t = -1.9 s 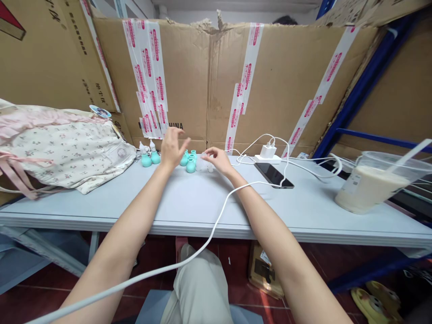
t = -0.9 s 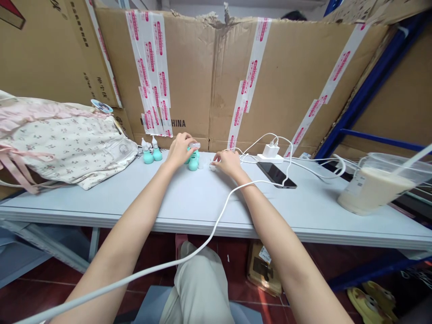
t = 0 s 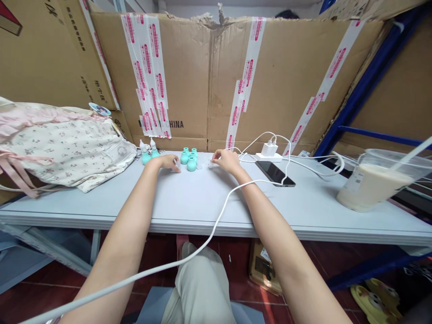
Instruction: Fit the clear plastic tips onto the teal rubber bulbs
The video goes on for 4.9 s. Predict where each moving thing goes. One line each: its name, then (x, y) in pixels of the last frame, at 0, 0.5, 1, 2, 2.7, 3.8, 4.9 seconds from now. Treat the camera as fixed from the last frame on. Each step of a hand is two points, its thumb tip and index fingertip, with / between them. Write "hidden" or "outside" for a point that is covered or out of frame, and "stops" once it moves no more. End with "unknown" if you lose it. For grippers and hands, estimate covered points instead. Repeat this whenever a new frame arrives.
translucent pointed nozzle tip: (211, 163) (203, 149) (188, 138) (196, 144) (202, 151) hidden hidden
left hand: (180, 172)/(178, 165) (201, 153)/(200, 145) (192, 140)/(190, 138) (199, 147)/(196, 144) (204, 150)/(202, 150) (207, 147)/(207, 146) (184, 140)/(187, 136)
right hand: (212, 160)/(213, 161) (207, 148)/(206, 150) (209, 160)/(208, 160) (208, 146)/(207, 147) (203, 149)/(205, 151) (206, 144)/(205, 145) (225, 157)/(227, 156)

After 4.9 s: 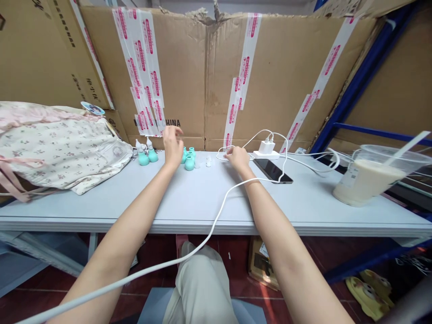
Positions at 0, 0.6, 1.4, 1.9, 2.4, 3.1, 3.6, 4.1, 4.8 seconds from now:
left hand: (181, 139)/(184, 134) (165, 145)/(169, 138) unknown
right hand: (223, 155)/(225, 155) (219, 159)/(219, 157) (215, 164)/(215, 165) (215, 162)/(214, 165) (214, 162)/(214, 164) (216, 130)/(210, 132) (220, 150)/(213, 143) (221, 165)/(212, 149) (221, 166)/(211, 150)

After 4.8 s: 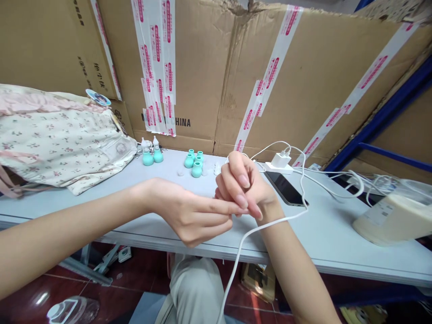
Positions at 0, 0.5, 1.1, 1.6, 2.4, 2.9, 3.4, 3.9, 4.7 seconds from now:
left hand: (213, 225)/(212, 221) (212, 229)/(209, 224) (210, 227)/(209, 224) (212, 230)/(208, 226) (215, 231)/(210, 227) (215, 240)/(217, 235) (218, 237)/(220, 228) (214, 228)/(217, 228) (211, 219)/(214, 214)
right hand: (258, 217)/(236, 177) (261, 228)/(240, 185) (266, 225)/(242, 186) (273, 234)/(238, 185) (275, 230)/(239, 185) (286, 238)/(243, 198) (278, 235)/(248, 210) (278, 235)/(234, 213) (259, 236)/(229, 218)

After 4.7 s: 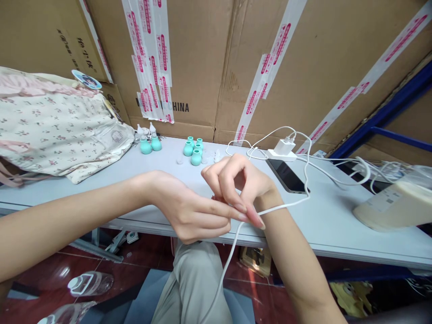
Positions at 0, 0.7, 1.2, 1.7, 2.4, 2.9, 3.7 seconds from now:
left hand: (208, 208)/(212, 203) (205, 219)/(206, 217) (205, 215)/(208, 211) (206, 219)/(206, 215) (204, 211)/(203, 208) (207, 206)/(206, 205) (206, 201)/(208, 201)
right hand: (257, 227)/(226, 207) (251, 217)/(221, 199) (258, 213)/(231, 195) (253, 213)/(225, 195) (240, 201)/(221, 192) (244, 199)/(223, 182) (244, 197)/(230, 180)

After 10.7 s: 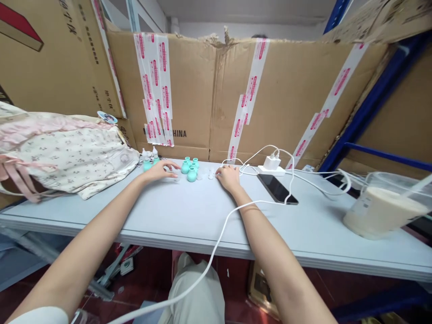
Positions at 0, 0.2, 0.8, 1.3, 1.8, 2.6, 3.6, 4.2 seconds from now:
clear plastic cap: (178, 178) (178, 178) (188, 160) (205, 162) (206, 161) (206, 158) (206, 160) (213, 166)
translucent pointed nozzle tip: hidden hidden (215, 163) (208, 162) (208, 160) (208, 157) (207, 159) (218, 167)
left hand: (178, 177)/(179, 171) (179, 179)/(179, 174) (190, 155)/(185, 155) (206, 159)/(208, 158) (207, 160)/(209, 157) (206, 157)/(207, 153) (204, 159)/(205, 159) (217, 171)/(215, 162)
right hand: (215, 176)/(216, 175) (215, 175)/(215, 175) (217, 161)/(217, 164) (206, 161)/(204, 158) (206, 160)/(204, 158) (207, 158)/(211, 143) (206, 159)/(204, 156) (205, 163)/(204, 165)

